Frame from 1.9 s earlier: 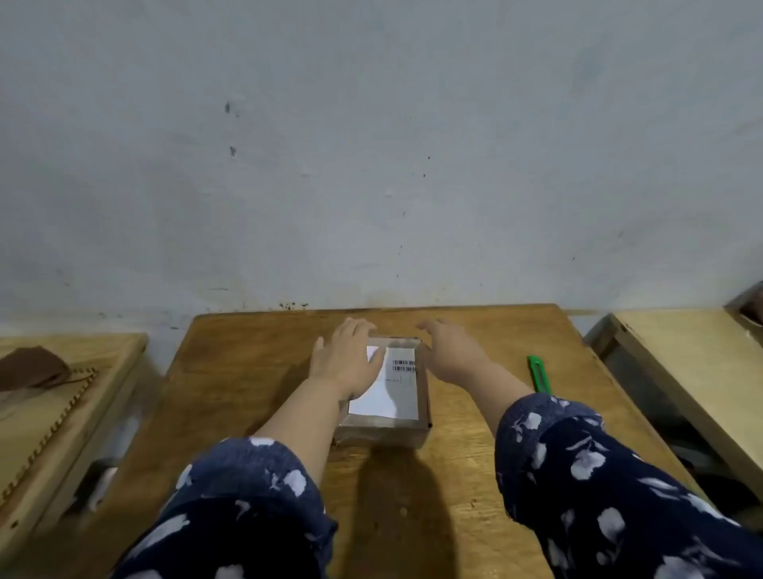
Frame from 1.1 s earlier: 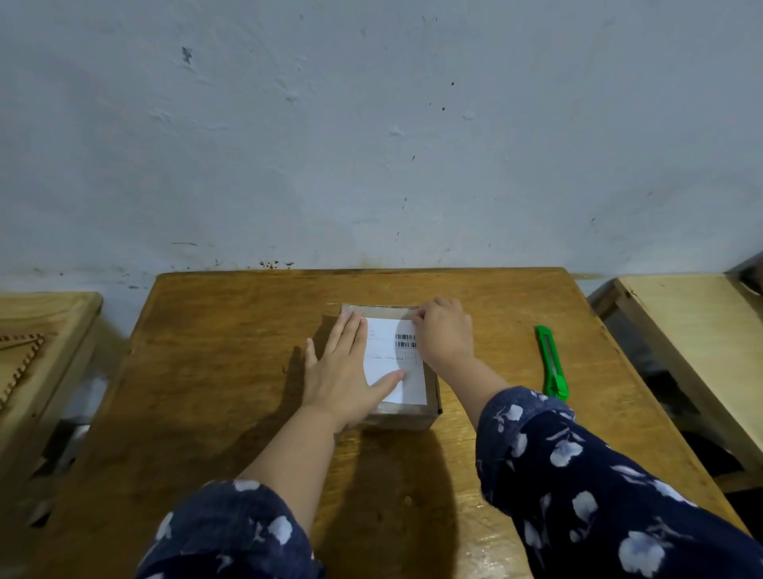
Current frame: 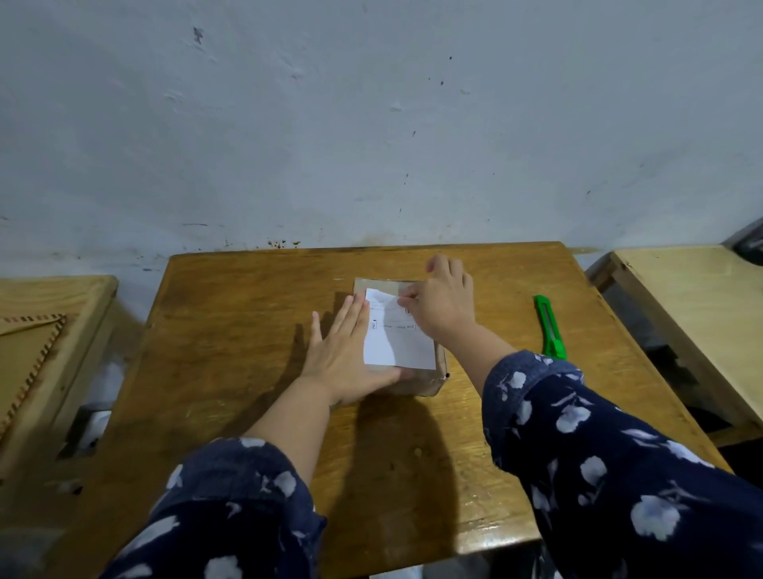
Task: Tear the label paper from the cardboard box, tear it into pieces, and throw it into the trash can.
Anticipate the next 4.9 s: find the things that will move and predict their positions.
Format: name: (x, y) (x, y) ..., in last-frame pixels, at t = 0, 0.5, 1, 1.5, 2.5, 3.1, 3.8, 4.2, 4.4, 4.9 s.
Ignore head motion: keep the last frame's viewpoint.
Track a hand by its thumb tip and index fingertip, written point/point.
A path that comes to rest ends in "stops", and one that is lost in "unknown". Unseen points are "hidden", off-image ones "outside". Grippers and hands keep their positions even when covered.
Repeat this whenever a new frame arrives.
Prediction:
white paper shipping label: (397, 331) (414, 311) (469, 329) (670, 460) outside outside outside outside outside outside
left hand: (409, 367)/(365, 295) (413, 367)/(368, 293) (467, 308)/(454, 277) (624, 390)/(615, 399) outside outside outside outside outside outside
right hand: (400, 290)/(404, 290) (445, 269)/(436, 287) (468, 282)/(473, 291) (619, 387)/(617, 381) outside outside outside outside outside outside

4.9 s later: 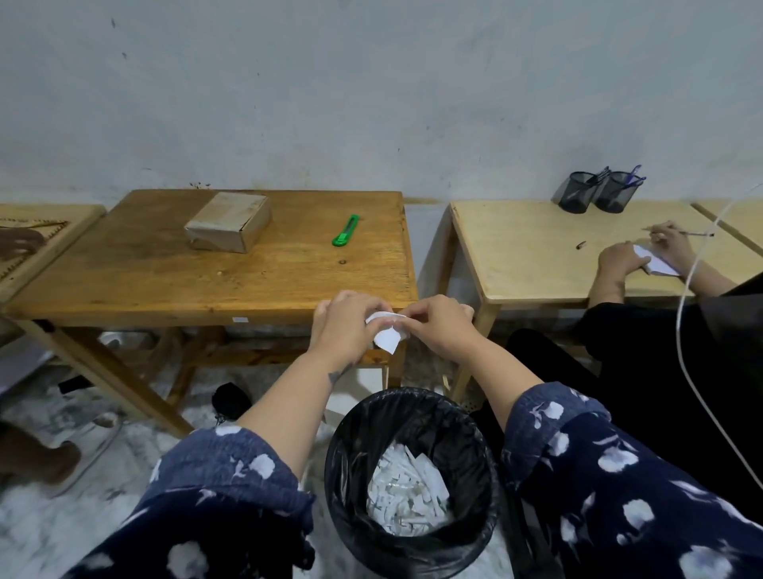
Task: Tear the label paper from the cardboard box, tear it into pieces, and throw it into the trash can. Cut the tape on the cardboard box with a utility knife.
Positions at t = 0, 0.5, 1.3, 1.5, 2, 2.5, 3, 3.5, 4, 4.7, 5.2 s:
white paper shipping label: (386, 333) (384, 363) (417, 374) (422, 370) (411, 347) (439, 374) (416, 417) hidden hidden hidden hidden
left hand: (398, 313)/(394, 311) (391, 336)/(392, 345) (419, 349)/(424, 357) (424, 339)/(423, 351) (410, 319)/(422, 336) (384, 335)/(391, 343) (408, 394)/(419, 405) (411, 423)/(416, 442) (382, 367)/(389, 377) (254, 234)/(266, 239) (238, 206)/(248, 207)
right hand: (393, 312)/(398, 330) (391, 342)/(403, 350) (422, 356)/(429, 365) (427, 346)/(434, 365) (417, 326)/(428, 347) (446, 353)/(444, 354) (446, 414)/(445, 418) (449, 436)/(444, 446) (413, 372)/(410, 383) (299, 248)/(299, 255) (325, 226)/(331, 227)

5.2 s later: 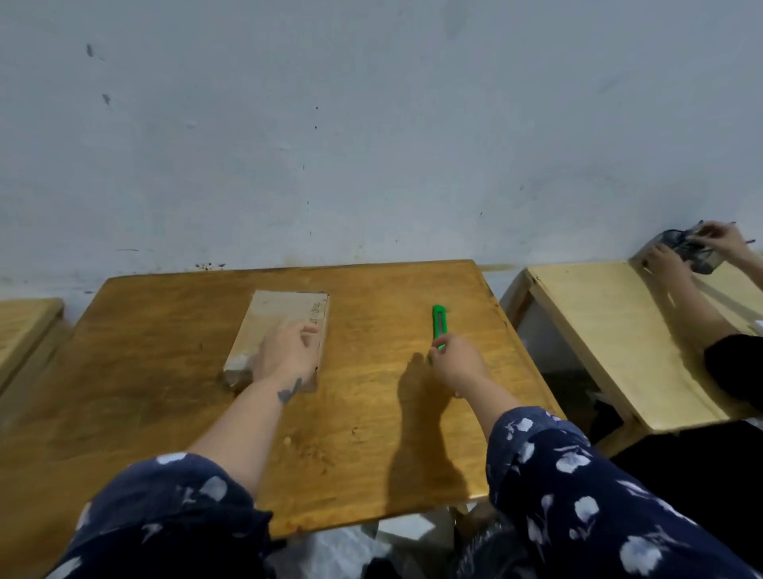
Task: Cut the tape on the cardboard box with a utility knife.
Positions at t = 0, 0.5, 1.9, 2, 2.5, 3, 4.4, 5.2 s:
green utility knife: (440, 326) (427, 321) (328, 300) (322, 300) (286, 293) (285, 295) (332, 293) (349, 294)
left hand: (309, 330)/(319, 326) (291, 327)/(286, 307) (293, 322)/(257, 303) stops
right hand: (433, 346)/(434, 341) (424, 333)/(438, 313) (316, 294)/(320, 286) (312, 286)/(314, 282) (294, 289)/(280, 280) (294, 290)/(279, 284) (353, 290)/(326, 277) (356, 294)/(342, 281)

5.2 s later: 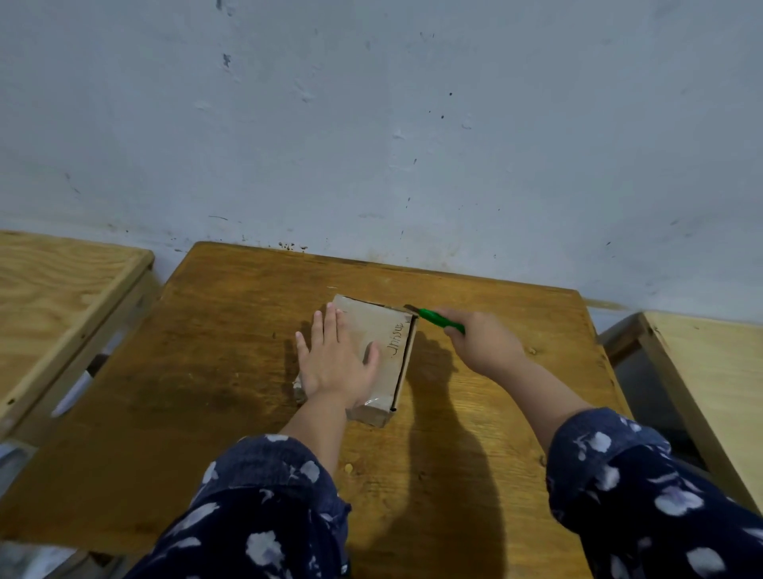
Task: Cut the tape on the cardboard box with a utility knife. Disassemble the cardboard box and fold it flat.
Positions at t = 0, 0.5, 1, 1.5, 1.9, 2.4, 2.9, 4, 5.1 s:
brown cardboard box: (361, 358) (362, 370) (359, 369) (359, 372) (361, 374) (361, 374) (363, 373) (361, 376) (369, 367)
green utility knife: (441, 320) (408, 360) (343, 408) (345, 406) (387, 416) (444, 432) (377, 419) (497, 443) (500, 349)
left hand: (374, 337)/(336, 306) (349, 414)/(336, 338) (333, 420)/(329, 340) (332, 416)/(330, 340) (332, 415)/(329, 341) (331, 415)/(328, 340) (333, 416)/(329, 341) (362, 390)/(344, 330) (395, 369)/(378, 324)
right hand: (450, 322)/(436, 302) (422, 367)/(411, 346) (356, 407)/(349, 378) (372, 407)/(346, 371) (427, 421)/(391, 381) (477, 437)/(445, 397) (400, 423)/(381, 388) (499, 451)/(493, 392) (489, 357)/(515, 345)

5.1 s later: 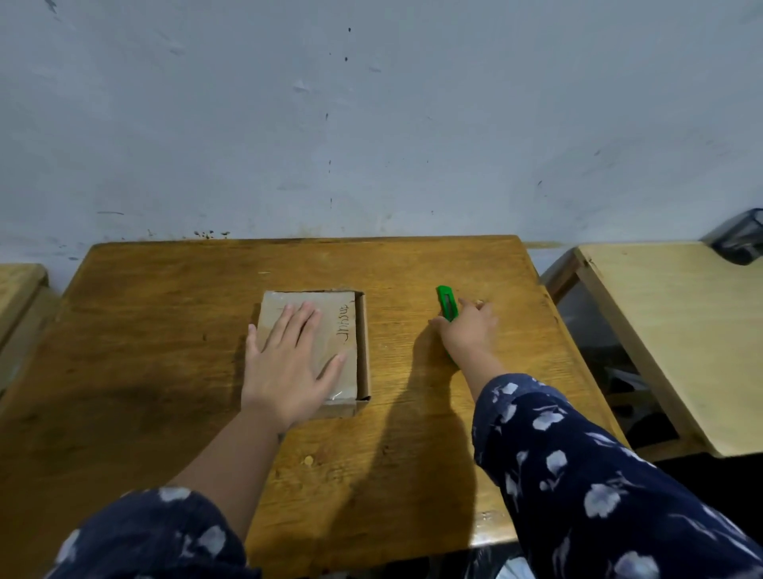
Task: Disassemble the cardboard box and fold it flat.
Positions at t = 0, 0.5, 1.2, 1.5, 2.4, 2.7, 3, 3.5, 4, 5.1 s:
brown cardboard box: (312, 351) (312, 352) (319, 353) (335, 354) (336, 342) (329, 361) (314, 393) (315, 395) (316, 389) (319, 384)
green utility knife: (448, 306) (452, 321) stops
left hand: (340, 347)/(316, 303) (339, 346)/(316, 302) (339, 346)/(316, 301) (339, 346)/(315, 302) (336, 335)/(328, 290) (289, 343)/(267, 304) (270, 362)/(266, 321) (283, 391)/(243, 318) (276, 400)/(236, 336) (322, 381)/(356, 342)
right hand: (438, 315)/(462, 299) (363, 332)/(364, 307) (370, 356)/(389, 319) (427, 355)/(436, 329) (396, 306)/(389, 300) (413, 364)/(409, 348) (373, 412)/(392, 372) (371, 385)/(366, 356) (372, 385)/(364, 354) (390, 388)/(381, 358)

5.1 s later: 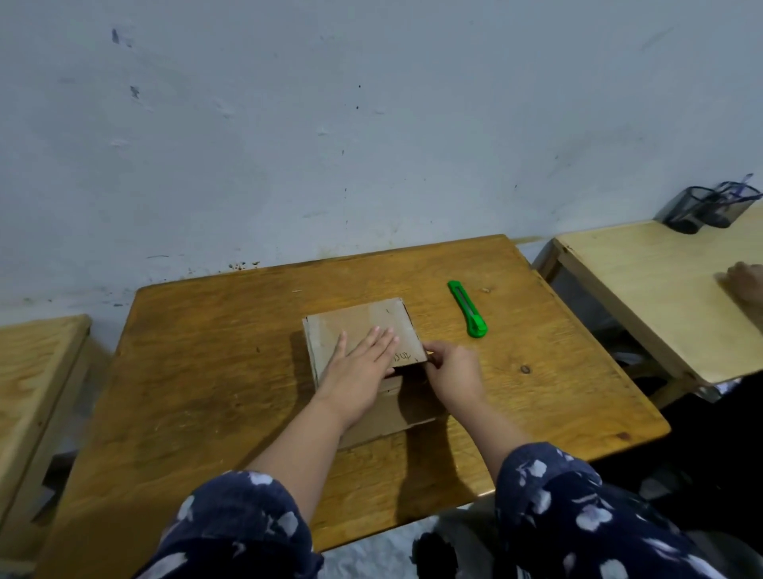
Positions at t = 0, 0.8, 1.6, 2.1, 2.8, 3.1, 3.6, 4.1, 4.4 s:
brown cardboard box: (371, 369) (373, 371) (379, 355) (377, 347) (369, 352) (365, 367) (357, 370) (357, 361) (365, 361)
left hand: (375, 363)/(398, 326) (390, 359)/(389, 320) (343, 378)/(311, 328) (351, 373)/(318, 327) (336, 371)/(292, 332) (322, 390)/(273, 365) (251, 408)/(243, 377) (339, 344)/(314, 309) (357, 359)/(315, 320)
right hand: (431, 364)/(418, 341) (425, 353)/(416, 321) (416, 261)/(416, 250) (401, 251)/(395, 234) (352, 373)/(347, 355) (344, 405)/(351, 364) (345, 404)/(350, 365) (371, 324)/(372, 297) (394, 288)/(404, 264)

